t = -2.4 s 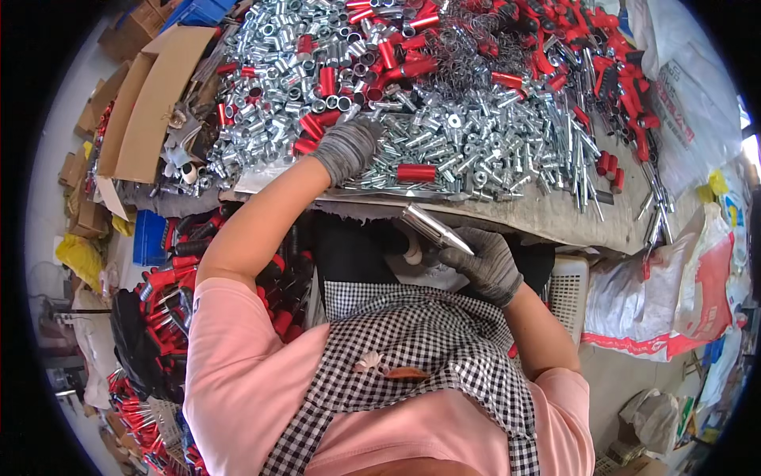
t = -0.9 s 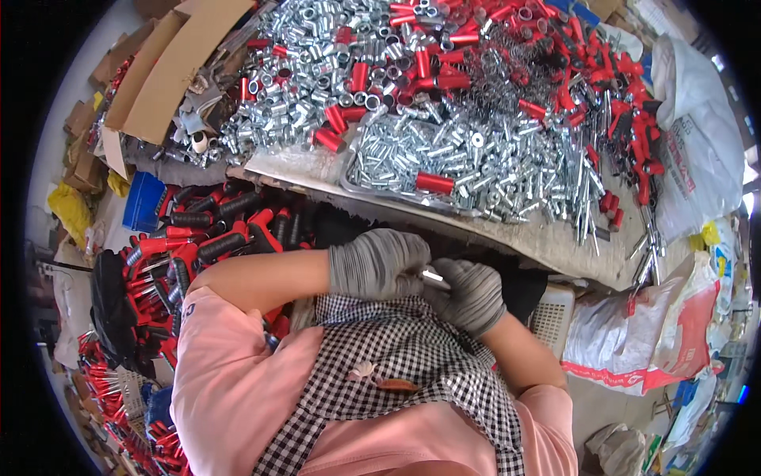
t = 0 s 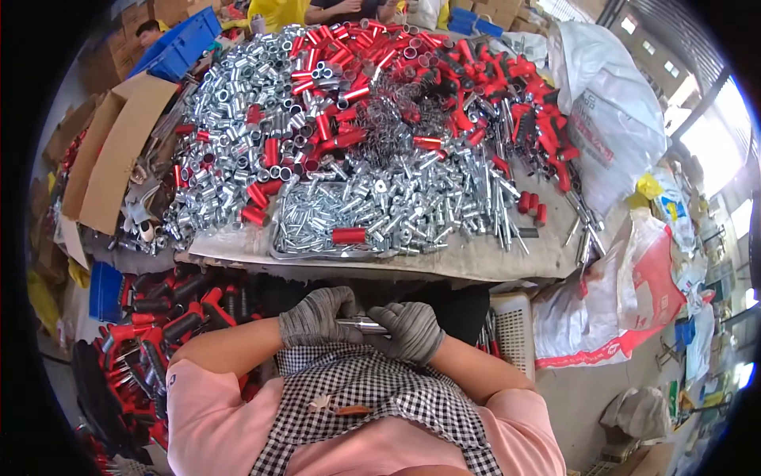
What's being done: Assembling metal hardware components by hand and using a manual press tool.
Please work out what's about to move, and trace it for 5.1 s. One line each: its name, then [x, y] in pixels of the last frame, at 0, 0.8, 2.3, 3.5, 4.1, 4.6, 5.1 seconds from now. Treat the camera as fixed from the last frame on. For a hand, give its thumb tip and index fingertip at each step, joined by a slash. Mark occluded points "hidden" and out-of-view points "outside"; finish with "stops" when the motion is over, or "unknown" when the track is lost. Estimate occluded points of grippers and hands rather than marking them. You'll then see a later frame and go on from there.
chrome metal barrel tube: [366, 325] [328, 323] [353, 312] [453, 222] stops
red metal sleeve: [348, 236] [348, 236] [348, 236] [344, 217] stops
left hand: [360, 341]/[347, 318] [278, 280]/[283, 268] [351, 236]/[349, 217] [343, 224]/[335, 212] stops
right hand: [369, 338]/[374, 313] [362, 335]/[342, 309] [380, 342]/[371, 309] [449, 238]/[448, 229] stops

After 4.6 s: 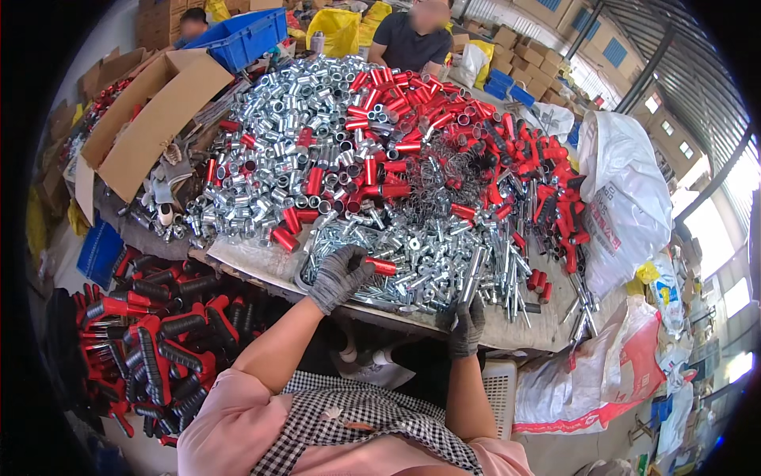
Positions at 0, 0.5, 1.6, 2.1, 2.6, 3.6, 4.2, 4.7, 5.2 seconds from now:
chrome metal barrel tube: [470, 286] [469, 284] [464, 297] [418, 319] [374, 333] [381, 383] hidden hidden hidden
red metal sleeve: [380, 267] [379, 266] [365, 238] [362, 272] [343, 291] [392, 355] [325, 291] [332, 295] [337, 292]
left hand: [373, 268]/[365, 256] [372, 270]/[367, 258] [356, 236]/[359, 220] [358, 259]/[368, 241] [342, 285]/[356, 263] [393, 381]/[398, 368] [349, 317]/[343, 287] [352, 321]/[347, 287] [352, 321]/[349, 294]
right hand: [461, 303]/[464, 291] [461, 301]/[462, 291] [464, 324]/[458, 305] [428, 362]/[422, 326] [391, 375]/[380, 346] [404, 353]/[396, 333] [359, 222]/[361, 212] [392, 189]/[394, 185] [402, 165]/[416, 161]

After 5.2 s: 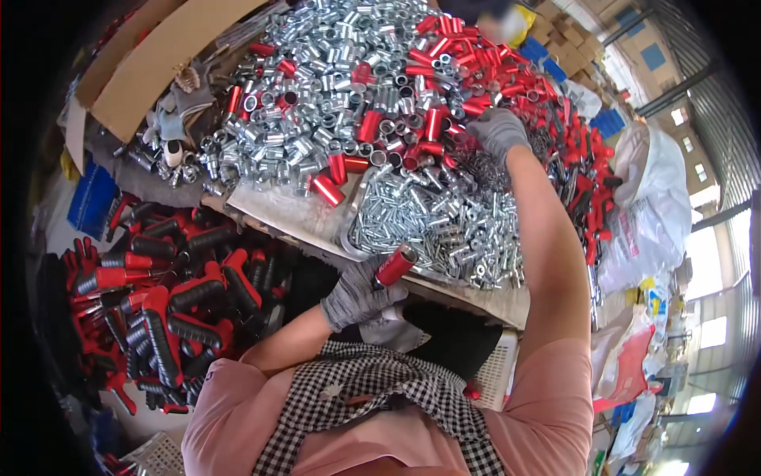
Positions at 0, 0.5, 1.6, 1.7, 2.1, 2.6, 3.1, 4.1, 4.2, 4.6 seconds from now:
red metal sleeve: [395, 267] [389, 279] [412, 309] [424, 311] [438, 281] [414, 279] [430, 297] [417, 346] [419, 341] [410, 358]
red and black pistol-grip handle: hidden hidden hidden hidden [596, 211] [584, 200] [541, 332] [463, 361] stops
left hand: [403, 297]/[398, 265] [400, 307]/[395, 274] [418, 333]/[417, 299] [426, 331]/[433, 297] [443, 306]/[435, 277] [427, 303]/[412, 281] [422, 317]/[428, 287] [401, 360]/[398, 339] [398, 353]/[395, 331] [386, 376]/[383, 361]
right hand: [469, 131]/[479, 129] [473, 160]/[476, 149] [444, 315]/[440, 284] [453, 318]/[451, 278] [571, 210]/[581, 211] [586, 208]/[587, 207] [533, 347]/[529, 311] [453, 373]/[445, 345] [453, 370]/[447, 341] [460, 375]/[441, 367]

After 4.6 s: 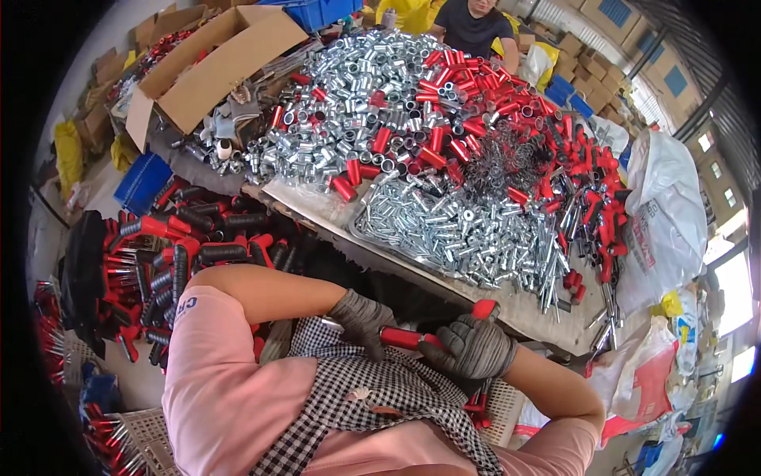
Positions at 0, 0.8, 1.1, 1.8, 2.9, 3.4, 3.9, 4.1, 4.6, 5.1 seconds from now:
chrome metal barrel tube: [351, 330] hidden hidden [369, 235] hidden [366, 292] [357, 288] [364, 253] [398, 215] [372, 282]
red metal sleeve: [400, 338] [399, 315] [410, 325] [417, 280] [402, 334] [405, 321] [397, 314] [409, 286] [433, 264] hidden
red and black pistol-grip handle: [452, 340] [452, 318] [460, 338] [450, 326] [442, 347] [440, 345] [427, 340] [444, 312] [458, 313] [375, 333]
left hand: [376, 357]/[378, 346] [371, 329]/[371, 321] [385, 340]/[384, 327] [401, 258]/[398, 248] [374, 343]/[372, 335] [388, 322]/[383, 306] [377, 311]/[380, 299] [385, 274]/[393, 256] [380, 194]/[377, 169] [347, 293]/[369, 265]
right hand: [445, 356]/[425, 343] [440, 334]/[431, 312] [449, 346]/[435, 329] [462, 309]/[430, 304] [435, 347]/[429, 324] [437, 349]/[430, 335] [422, 345]/[420, 319] [425, 324]/[430, 278] [460, 319]/[447, 302] [391, 304]/[367, 295]

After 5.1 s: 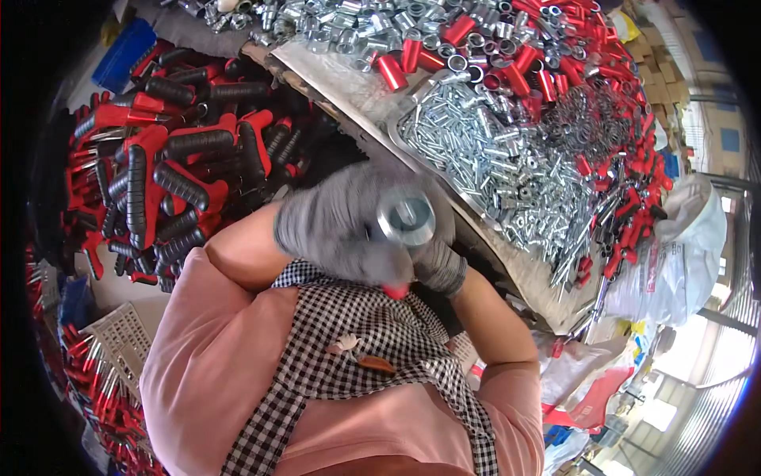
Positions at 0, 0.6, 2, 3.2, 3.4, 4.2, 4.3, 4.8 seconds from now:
chrome metal barrel tube: [407, 219] [424, 202] [395, 191] [419, 245] [423, 254] [409, 258] [409, 248] [408, 193]
red and black pistol-grip handle: [396, 288] hidden [321, 248] hidden hidden [354, 264] [355, 265] [420, 271]
small metal nozzle tip: hidden hidden [421, 188] [472, 246] [474, 259] [448, 264] [443, 266] [409, 133]
knurled silver collar nut: hidden hidden hidden [448, 246] [453, 257] [437, 266] [430, 264] [408, 156]
left hand: [399, 281]/[437, 233] [440, 229]/[434, 202] [392, 207]/[412, 185] [425, 270]/[434, 241] [429, 276]/[436, 247] [408, 281]/[450, 250] [408, 272]/[442, 242] [441, 196]/[434, 191]
right hand: [407, 230]/[384, 217] [479, 94]/[480, 86] [372, 70]/[378, 55] [476, 253]/[486, 211] [482, 257]/[492, 216] [406, 304]/[403, 243] [400, 300]/[392, 258] [413, 296]/[460, 233]

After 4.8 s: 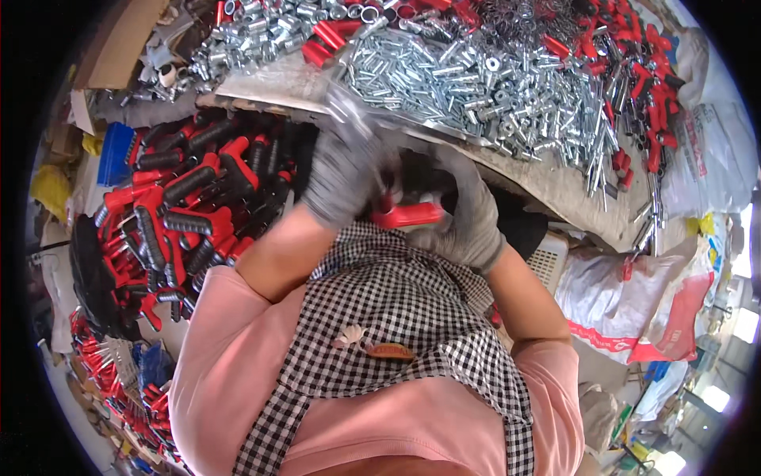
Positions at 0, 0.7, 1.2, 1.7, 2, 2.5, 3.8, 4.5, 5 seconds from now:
red and black pistol-grip handle: [404, 214] [466, 236] [455, 236] [455, 229] [456, 225] [456, 218] [467, 322] hidden hidden
left hand: [391, 131]/[390, 131] [468, 184]/[480, 191] [445, 234]/[456, 238] [433, 200]/[441, 200] [447, 210]/[451, 212] [445, 236]/[441, 235] [515, 133]/[527, 119] [506, 139]/[520, 124] [506, 163]/[518, 142]
right hand: [407, 243]/[432, 161] [466, 227]/[462, 222] [464, 212]/[456, 208] [427, 141]/[418, 144] [426, 164]/[420, 164] [451, 223]/[445, 200] [466, 311]/[473, 309] [503, 274]/[511, 270] [583, 167]/[604, 161]

